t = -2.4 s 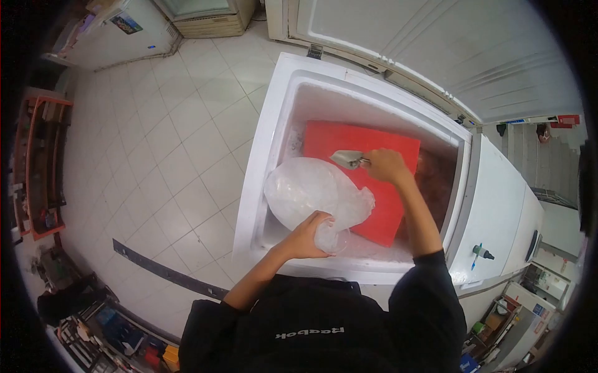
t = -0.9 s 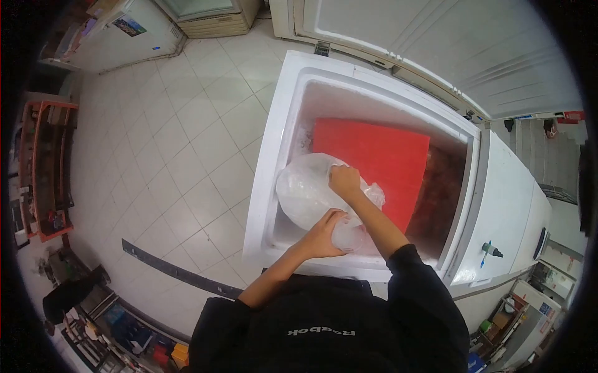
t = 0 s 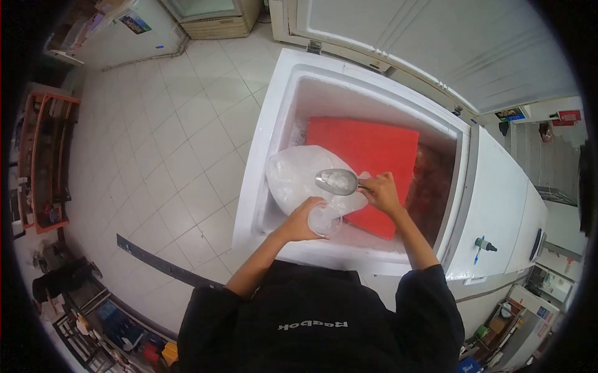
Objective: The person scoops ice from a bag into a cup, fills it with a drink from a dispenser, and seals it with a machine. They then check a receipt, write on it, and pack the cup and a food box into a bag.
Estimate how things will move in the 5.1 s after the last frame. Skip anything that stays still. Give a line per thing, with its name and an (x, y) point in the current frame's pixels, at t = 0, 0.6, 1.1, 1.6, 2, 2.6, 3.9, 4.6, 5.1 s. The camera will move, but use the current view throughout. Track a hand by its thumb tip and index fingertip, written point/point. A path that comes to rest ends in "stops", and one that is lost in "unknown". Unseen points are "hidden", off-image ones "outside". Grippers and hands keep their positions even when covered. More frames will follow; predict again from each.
metal ice scoop: (339, 182) (350, 217) (318, 163) (320, 157) (319, 159) (325, 173) (353, 186) (328, 168) (328, 168)
clear plastic drink cup: (324, 220) (321, 221) (328, 220) (334, 213) (334, 212) (327, 215) (328, 221) stops
white chest freezer lid: (439, 39) (439, 39) (439, 39) (439, 39) (439, 39) (439, 39) (439, 39) outside outside
right hand: (360, 191)/(361, 183) (377, 220)/(373, 210) (323, 160)/(327, 156) (323, 158)/(326, 157) (322, 159)/(324, 158) (340, 183)/(343, 176) (372, 192)/(377, 192) unknown

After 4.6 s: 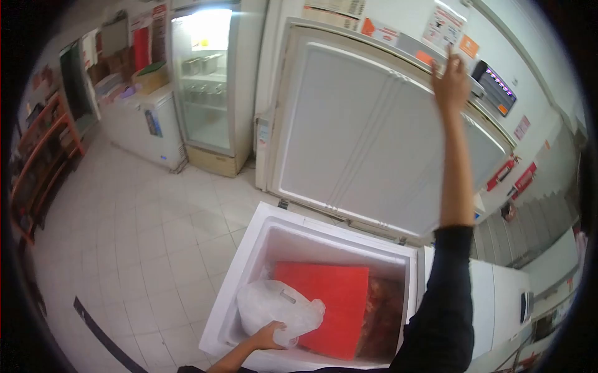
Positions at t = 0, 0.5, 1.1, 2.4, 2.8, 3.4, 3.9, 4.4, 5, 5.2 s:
clear plastic drink cup: (285, 337) (285, 336) outside hidden hidden hidden hidden hidden hidden hidden
white chest freezer lid: (378, 135) (375, 148) (319, 258) outside hidden hidden hidden hidden hidden hidden
left hand: (285, 348)/(285, 325) (286, 347)/(284, 324) outside/(256, 363) unknown
right hand: (431, 62)/(451, 51) (459, 68)/(473, 63) (433, 343)/(452, 330) outside unknown

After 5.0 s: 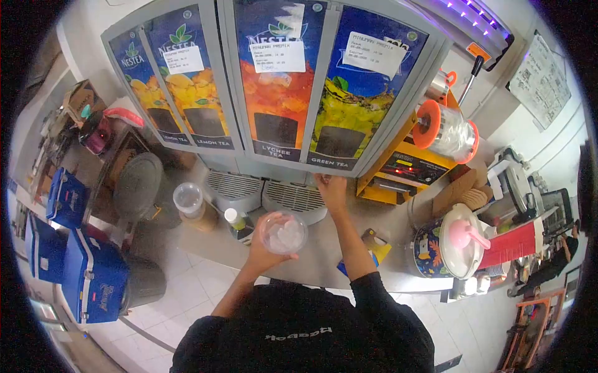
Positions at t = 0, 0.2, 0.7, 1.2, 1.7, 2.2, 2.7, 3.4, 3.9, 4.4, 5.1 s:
clear measuring cup: (324, 180) (324, 179) (322, 178) (321, 178) (322, 174) (321, 174) (323, 174) (325, 176) (310, 209) (317, 208) (325, 183)
right hand: (316, 175)/(321, 172) (314, 174)/(322, 169) (312, 173)/(322, 165) (313, 172)/(322, 166) (313, 173)/(324, 165) (312, 172)/(325, 162) (313, 173)/(325, 161) (311, 176)/(324, 169) (318, 215)/(316, 194) (328, 214)/(313, 199) (313, 194)/(326, 185)

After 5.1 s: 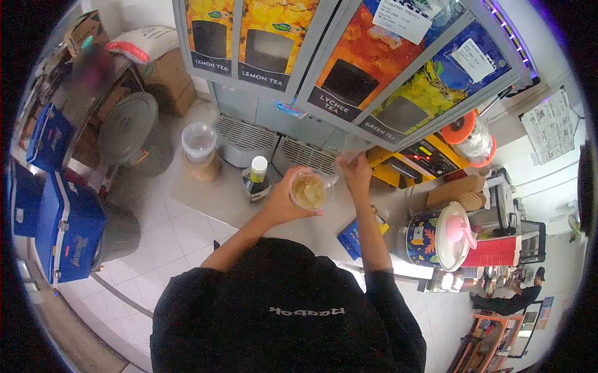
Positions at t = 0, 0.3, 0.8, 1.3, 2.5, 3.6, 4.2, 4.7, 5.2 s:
clear plastic drink cup: (309, 190) (309, 192) (309, 194) (309, 193) (311, 195) (398, 174) (396, 185) stops
clear measuring cup: (351, 151) (350, 143) (351, 143) (351, 141) (342, 182) (330, 154) stops
sliding metal cup sealer tray: hidden hidden hidden hidden hidden (415, 184) (406, 202) (406, 194) (411, 171)
left hand: (320, 215)/(308, 169) (319, 218)/(307, 171) (319, 219)/(306, 174) (316, 222)/(304, 174) (319, 219)/(313, 175) (421, 191)/(428, 158) (416, 199)/(421, 172) (424, 193)/(427, 168) (482, 137)/(482, 116)
right hand: (339, 159)/(352, 154) (343, 140)/(354, 139) (342, 139)/(349, 144) (342, 140)/(350, 139) (355, 190)/(353, 172) (408, 192)/(404, 188) (396, 222)/(391, 222) (401, 214)/(394, 216) (413, 177)/(405, 175)

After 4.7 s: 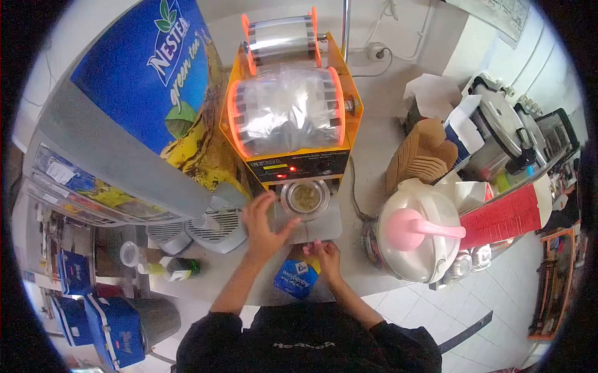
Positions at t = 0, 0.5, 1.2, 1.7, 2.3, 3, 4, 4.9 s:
clear plastic drink cup: (305, 197) (305, 197) (305, 197) (305, 197) (305, 197) (305, 197) (305, 197) (288, 235)
sliding metal cup sealer tray: (309, 216) (302, 186) (295, 192) (295, 192) (295, 192) (295, 192) (308, 224) (312, 217)
cup sealer lever with black grip: (347, 14) (347, 14) outside (401, 64) (390, 200) outside (342, 11) (342, 11)
left hand: (297, 222)/(271, 195) (290, 97)/(303, 53) (306, 147)/(306, 69) (309, 129)/(315, 100) (301, 124)/(318, 98) (304, 206)/(303, 199) (297, 253)/(296, 248) (297, 257)/(266, 223)
right hand: (317, 241)/(315, 245) (313, 189)/(306, 190) outside (462, 20)/(446, 65) (436, 238)/(399, 252) outside (326, 226)/(324, 217) (311, 254)/(304, 257)

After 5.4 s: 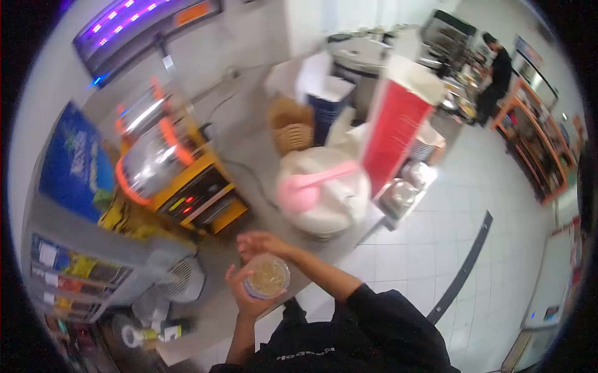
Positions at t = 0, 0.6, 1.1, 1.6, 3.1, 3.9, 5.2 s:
clear plastic drink cup: (266, 277) (472, 230) (517, 190) (523, 155) (510, 96) (494, 82) (478, 71)
white paper receipt: hidden hidden hidden (478, 76) (478, 76) (474, 78) (491, 57)
left hand: (284, 293)/(249, 272) (481, 244)/(480, 216) (518, 189)/(523, 183) (522, 151)/(525, 147) (483, 88)/(481, 90) (474, 85)/(472, 83) (486, 58)/(488, 58)
right hand: (250, 242)/(239, 240) (480, 242)/(480, 212) (513, 189)/(515, 188) (517, 155)/(521, 156) (508, 96)/(510, 94) (493, 82)/(493, 80) (480, 76)/(482, 74)

